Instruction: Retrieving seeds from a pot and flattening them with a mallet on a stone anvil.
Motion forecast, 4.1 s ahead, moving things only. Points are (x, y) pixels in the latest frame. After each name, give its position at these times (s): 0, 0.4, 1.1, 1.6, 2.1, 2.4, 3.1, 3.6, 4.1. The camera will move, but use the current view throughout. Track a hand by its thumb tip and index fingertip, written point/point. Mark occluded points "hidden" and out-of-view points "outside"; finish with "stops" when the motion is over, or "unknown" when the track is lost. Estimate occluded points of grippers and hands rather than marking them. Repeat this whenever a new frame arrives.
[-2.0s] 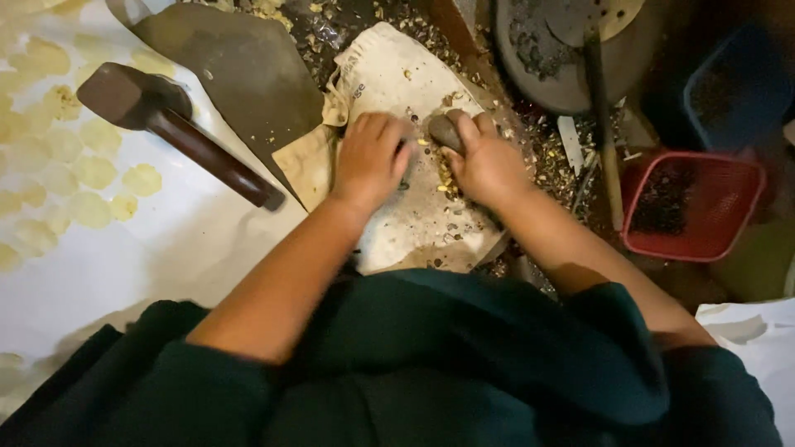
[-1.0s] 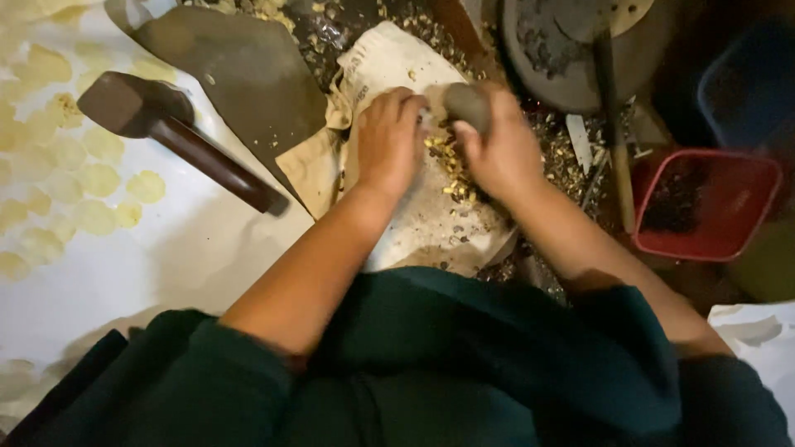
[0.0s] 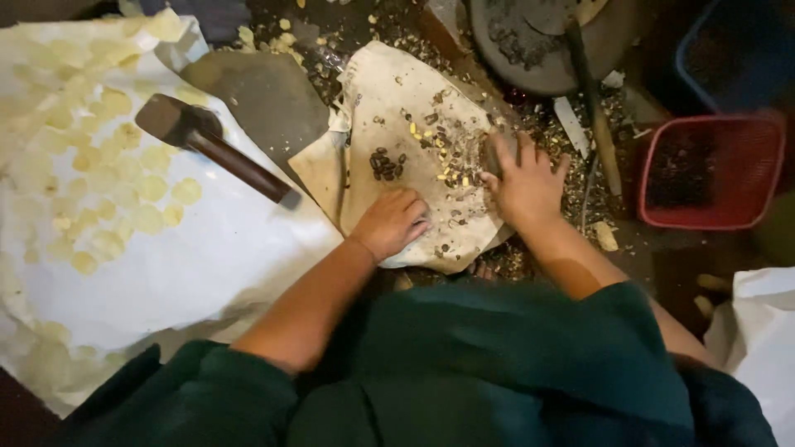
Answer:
rounded grey stone: (499, 151) (523, 168) stops
handful of yellow seed kernels: (440, 149) (440, 149) (440, 149) (440, 149) (440, 149) (440, 149) (440, 149) (448, 168) (457, 185)
left hand: (431, 226)/(426, 214) (431, 228)/(423, 213) (410, 230)/(414, 203) (411, 230)/(413, 202) (410, 230)/(414, 204) (410, 231)/(414, 205) (428, 159)/(441, 150) (436, 157)/(444, 148) (432, 187)/(434, 191)
right hand: (484, 172)/(499, 129) (470, 195)/(467, 186) (476, 187)/(465, 178) (462, 175)/(460, 166) (475, 157)/(456, 146) (470, 151)/(474, 142) (465, 175)/(469, 163) (461, 162)/(461, 150) (465, 199)/(456, 179)

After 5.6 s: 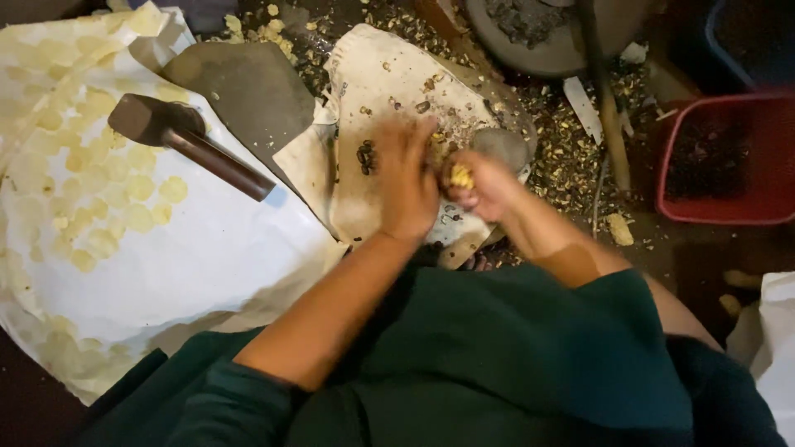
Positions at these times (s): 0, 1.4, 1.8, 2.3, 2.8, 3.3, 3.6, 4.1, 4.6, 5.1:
brown block-headed mallet: (181, 139) (181, 139) (181, 139) (170, 154) (123, 165) (141, 175) (141, 180) (109, 138) (116, 127) (145, 147)
handful of yellow seed kernels: (461, 176) (422, 176) (232, 106) hidden hidden hidden hidden (125, 219) stops
left hand: (422, 151)/(435, 133) (414, 155)/(435, 147) (235, 68)/(263, 68) (174, 193)/(164, 183) (171, 180)/(164, 179) (157, 199)/(142, 191) (147, 200)/(134, 197) (183, 175)/(170, 150) (138, 200)/(122, 190) (134, 199)/(130, 195)
right hand: (455, 153)/(449, 167) (448, 156)/(442, 150) (469, 148)/(451, 117) (229, 157)/(238, 123) (218, 156)/(237, 137) (212, 162)/(224, 137) (217, 166)/(223, 139) (216, 144)/(226, 134) (206, 125)/(212, 102) (226, 144)/(239, 119)

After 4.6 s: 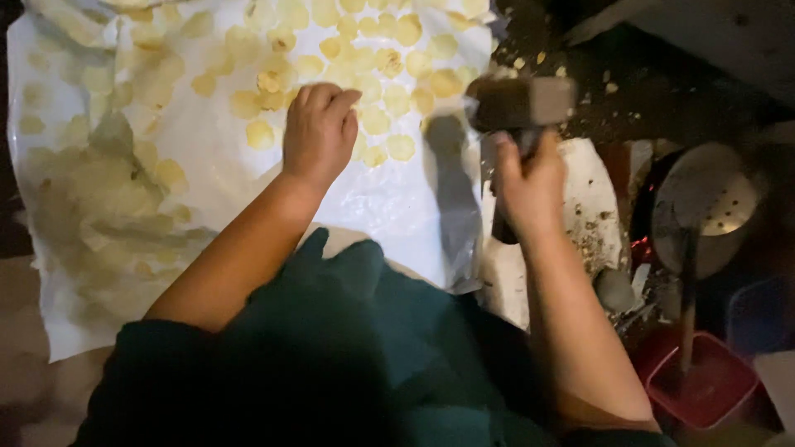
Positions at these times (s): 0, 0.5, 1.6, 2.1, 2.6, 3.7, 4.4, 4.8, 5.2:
brown block-headed mallet: (519, 129) (502, 151) (478, 160) (526, 165) (450, 161) (415, 197) (433, 171) (446, 133) (439, 150)
left hand: (355, 115)/(357, 97) (352, 111)/(354, 105) (352, 116)/(350, 103) (404, 173)/(402, 163) (348, 108)/(354, 100) (381, 142)/(386, 92) (351, 119)/(353, 107) (339, 118)/(338, 110) (376, 165)/(382, 155)
right hand: (495, 146)/(508, 133) (479, 163)/(499, 154) (456, 171)/(485, 156) (493, 177)/(506, 165) (445, 176)/(463, 176) (418, 204)/(439, 182) (431, 182)/(458, 165) (443, 153)/(462, 136) (444, 167)/(460, 157)

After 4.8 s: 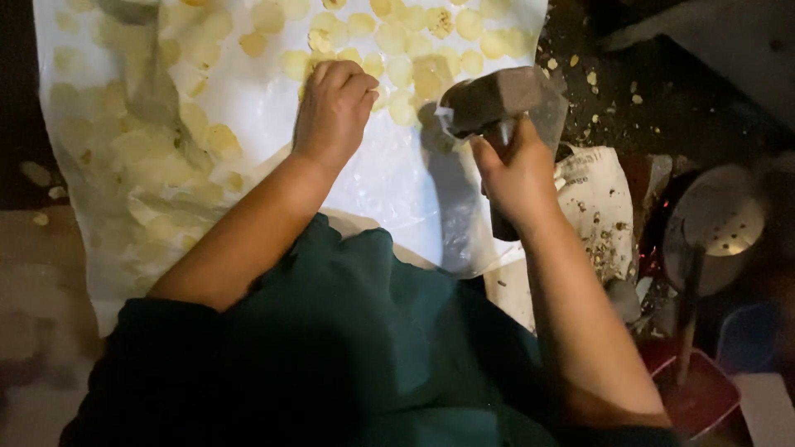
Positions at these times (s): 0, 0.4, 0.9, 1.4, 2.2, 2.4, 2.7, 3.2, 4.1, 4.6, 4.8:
brown block-headed mallet: (494, 127) (490, 144) (440, 175) (439, 171) (551, 151) (421, 170) (449, 141) (463, 147) (457, 142) (566, 97) (446, 137)
left hand: (374, 97)/(375, 89) (405, 151)/(413, 141) (378, 114)/(378, 92) (370, 116)/(372, 96) (389, 147)/(395, 115) (367, 117)/(370, 90) (372, 103)/(373, 92) (374, 136)/(385, 116) (343, 136)/(341, 117) (364, 145)/(359, 137) (346, 144)/(350, 130)
right hand: (474, 146)/(494, 132) (475, 161)/(491, 152) (432, 183)/(462, 162) (435, 182)/(459, 167) (491, 175)/(488, 167) (414, 183)/(443, 158) (433, 159)/(451, 152) (451, 163)/(463, 155) (432, 168)/(453, 152) (476, 152)/(489, 143) (412, 181)/(429, 166)

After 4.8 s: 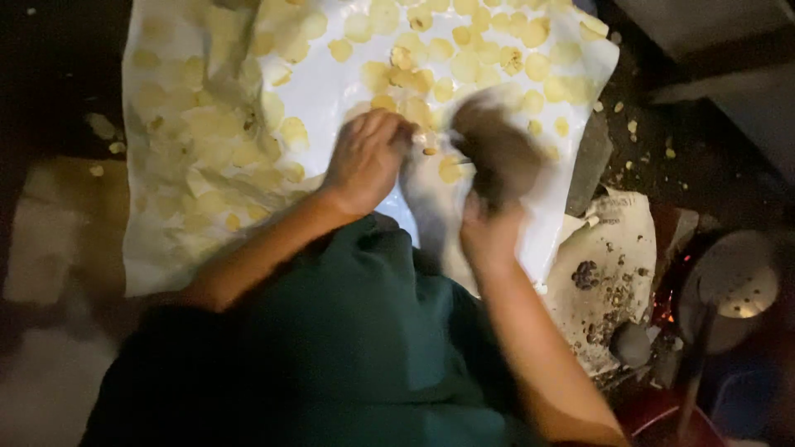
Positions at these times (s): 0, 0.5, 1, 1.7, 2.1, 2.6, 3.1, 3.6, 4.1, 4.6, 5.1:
brown block-headed mallet: (497, 161) (482, 157) (569, 108) (427, 138) (409, 144) (514, 24) (335, 72) (373, 86) (485, 262) (606, 257) (715, 344)
left hand: (406, 152)/(413, 138) (371, 150)/(386, 130) (393, 149)/(385, 139) (356, 150)/(355, 121) (340, 139)/(348, 120) (355, 108)/(347, 63) (318, 105)/(317, 71) (314, 106)/(318, 78) (342, 112)/(324, 65) (340, 88)/(330, 34) (446, 80)/(470, 39)
right hand: (456, 197)/(474, 186) (460, 173)/(484, 159) (519, 153)/(513, 181) (439, 162)/(463, 146) (425, 168)/(452, 150) (484, 97)/(492, 87) (392, 100)/(417, 91) (385, 117)/(411, 95) (450, 251)/(469, 247) (502, 226)/(535, 210) (630, 337)/(647, 326)

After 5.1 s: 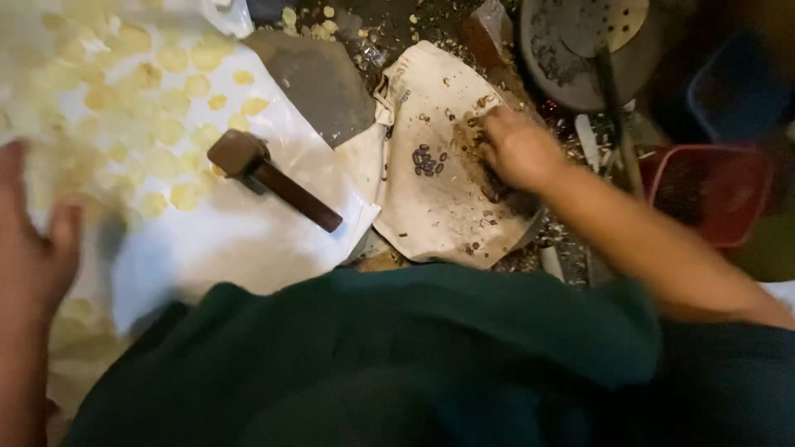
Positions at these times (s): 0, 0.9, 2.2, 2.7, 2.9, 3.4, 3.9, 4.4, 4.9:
rounded grey stone: (487, 172) (487, 172) (487, 172) (487, 172) (487, 172) (487, 172) (487, 172) (471, 182) (443, 198)
long-handled perforated ladle: (610, 93) (581, 95) (561, 126) (588, 87) (563, 99) (564, 135) stops
left hand: (73, 220)/(38, 193) (282, 359)/(290, 283) (296, 348)/(303, 275) (288, 352)/(297, 278) (286, 350)/(293, 279) (322, 269)/(344, 219) (380, 202)/(384, 182) (407, 198)/(405, 191) (415, 201)/(413, 185)
right hand: (487, 150)/(488, 126) (578, 147)/(583, 121) (572, 161)/(564, 148) (569, 169)/(582, 132) (556, 172)/(562, 142) (490, 171)/(496, 156) (448, 241)/(447, 227) (457, 201)/(461, 172) (439, 212)/(442, 180)

